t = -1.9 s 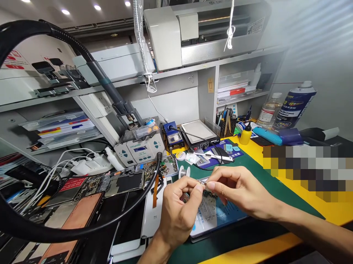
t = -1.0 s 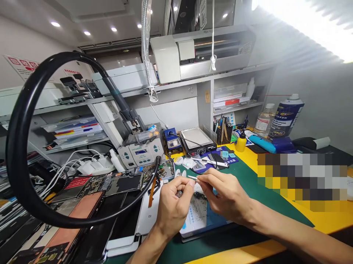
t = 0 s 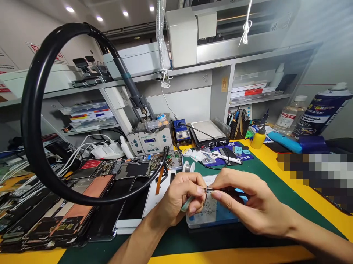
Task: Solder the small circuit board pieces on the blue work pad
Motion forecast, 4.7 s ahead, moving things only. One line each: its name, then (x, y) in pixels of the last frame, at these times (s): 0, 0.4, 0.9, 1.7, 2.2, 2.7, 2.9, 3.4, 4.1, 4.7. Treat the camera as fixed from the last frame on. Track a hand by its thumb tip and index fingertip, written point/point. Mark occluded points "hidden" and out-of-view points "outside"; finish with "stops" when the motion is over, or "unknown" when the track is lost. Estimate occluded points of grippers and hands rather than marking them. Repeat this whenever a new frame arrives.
metal tweezers: (223, 192) (225, 190) (224, 190) (218, 179) stops
round desoldering wick spool: (187, 203) (189, 203) (188, 204) (186, 190) (193, 195) (193, 194) (193, 194) (189, 190) stops
left hand: (202, 192)/(201, 199) (207, 188)/(206, 196) (206, 189)/(206, 197) (203, 180)/(204, 193) (206, 185)/(210, 190) (209, 185)/(211, 190) (210, 185)/(212, 190) (206, 181)/(209, 192) (208, 182)/(210, 197) (208, 183)/(209, 195)
right hand: (217, 194)/(212, 197) (219, 191)/(214, 196) (217, 191)/(211, 195) (213, 179)/(211, 187) (211, 182)/(205, 182) (213, 180)/(210, 187) (213, 179)/(211, 187) (212, 182)/(206, 185) (213, 183)/(210, 190) (212, 182)/(210, 190)

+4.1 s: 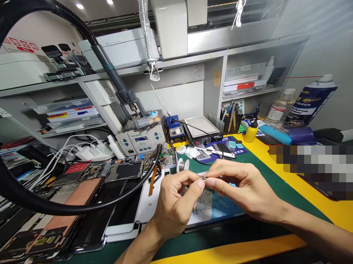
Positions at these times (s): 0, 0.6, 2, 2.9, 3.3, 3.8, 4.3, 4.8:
metal tweezers: (214, 179) (213, 178) (211, 173) (228, 166) (230, 166) (234, 171) (226, 176) (225, 178)
left hand: (202, 181)/(204, 195) (203, 181)/(204, 194) (199, 176)/(203, 184) (198, 185)/(207, 173) (197, 184)/(206, 173) (202, 182)/(205, 189) (202, 187)/(200, 198) (203, 189)/(202, 199)
right hand: (207, 181)/(204, 188) (206, 180)/(205, 188) (205, 176)/(201, 176) (213, 185)/(217, 189) (213, 185)/(218, 191) (211, 180)/(208, 183) (206, 184)/(203, 189) (206, 186)/(208, 194)

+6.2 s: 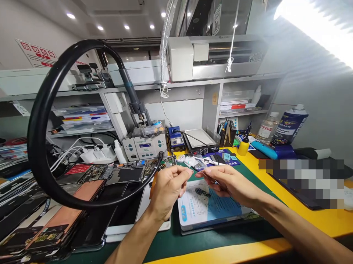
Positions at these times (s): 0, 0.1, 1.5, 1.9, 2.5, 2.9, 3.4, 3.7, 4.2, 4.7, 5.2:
left hand: (194, 169)/(192, 176) (195, 170)/(193, 177) (197, 171)/(196, 179) (197, 173)/(196, 181) (200, 172)/(198, 181) (199, 171)/(198, 178) (195, 171)/(191, 182) (199, 169)/(199, 174) (202, 172)/(202, 178) (205, 172)/(204, 178) (203, 172)/(201, 180)
right hand: (204, 170)/(202, 181) (204, 170)/(202, 182) (200, 178)/(209, 192) (199, 178)/(207, 192) (199, 177)/(205, 189) (199, 176)/(207, 188) (200, 177)/(197, 178) (201, 175)/(204, 184) (205, 177)/(208, 187) (208, 172)/(208, 185) (206, 172)/(211, 186)

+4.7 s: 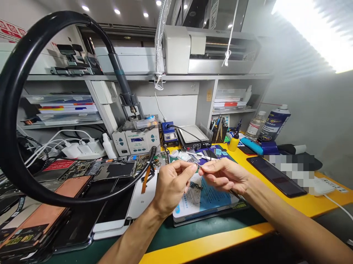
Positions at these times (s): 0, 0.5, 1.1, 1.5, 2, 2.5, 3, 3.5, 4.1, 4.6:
metal tweezers: (200, 167) (199, 167) (194, 167) (193, 164) (192, 164) (201, 154) (204, 158) (201, 160) (202, 161) (200, 169)
left hand: (199, 166)/(197, 172) (197, 165)/(195, 173) (197, 164)/(192, 172) (195, 164)/(190, 170) (196, 164)/(190, 170) (194, 162)/(189, 167) (187, 161)/(187, 166) (190, 172)/(192, 175) (190, 178)/(190, 174) (194, 168)/(192, 169)
right hand: (201, 165)/(201, 178) (199, 166)/(204, 179) (193, 165)/(197, 172) (195, 165)/(197, 176) (192, 164)/(194, 176) (199, 156)/(198, 162) (201, 159)/(206, 169) (200, 162)/(207, 173) (200, 162)/(205, 174) (200, 171)/(193, 171)

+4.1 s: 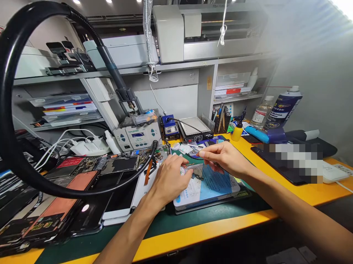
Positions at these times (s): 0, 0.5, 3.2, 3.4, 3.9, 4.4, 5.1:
metal tweezers: (201, 152) (199, 160) (206, 138) (208, 135) (214, 138) (216, 135) (233, 138)
left hand: (190, 169)/(190, 166) (192, 160)/(191, 160) outside outside (190, 167)/(185, 171) (184, 163)/(183, 168) (179, 154)/(179, 161)
right hand: (198, 154)/(205, 165) (199, 162)/(192, 162) (207, 147)/(204, 148) (206, 137)/(205, 143) (213, 140)/(210, 138) (215, 140)/(211, 130) (225, 137)/(215, 137)

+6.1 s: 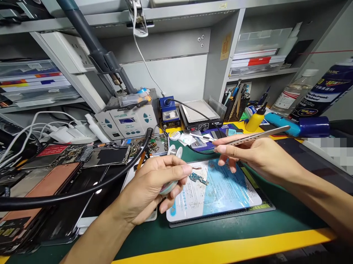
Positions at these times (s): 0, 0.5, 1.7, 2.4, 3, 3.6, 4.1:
metal tweezers: (251, 138) (241, 149) (261, 190) (263, 189) (262, 177) (248, 166) (248, 166)
round desoldering wick spool: (169, 186) (172, 176) (175, 179) (174, 178) (176, 182) (178, 183) (179, 184)
left hand: (193, 168)/(186, 178) (198, 172)/(194, 184) (195, 180)/(193, 190) (194, 181)/(193, 190) (198, 184)/(199, 190) (201, 180)/(202, 188) (199, 179)/(202, 188)
right hand: (218, 148)/(212, 147) (219, 163)/(213, 159) (217, 190)/(205, 188) (217, 188)/(207, 187) (216, 187)/(210, 185) (214, 183)/(211, 179) (214, 182)/(211, 181)

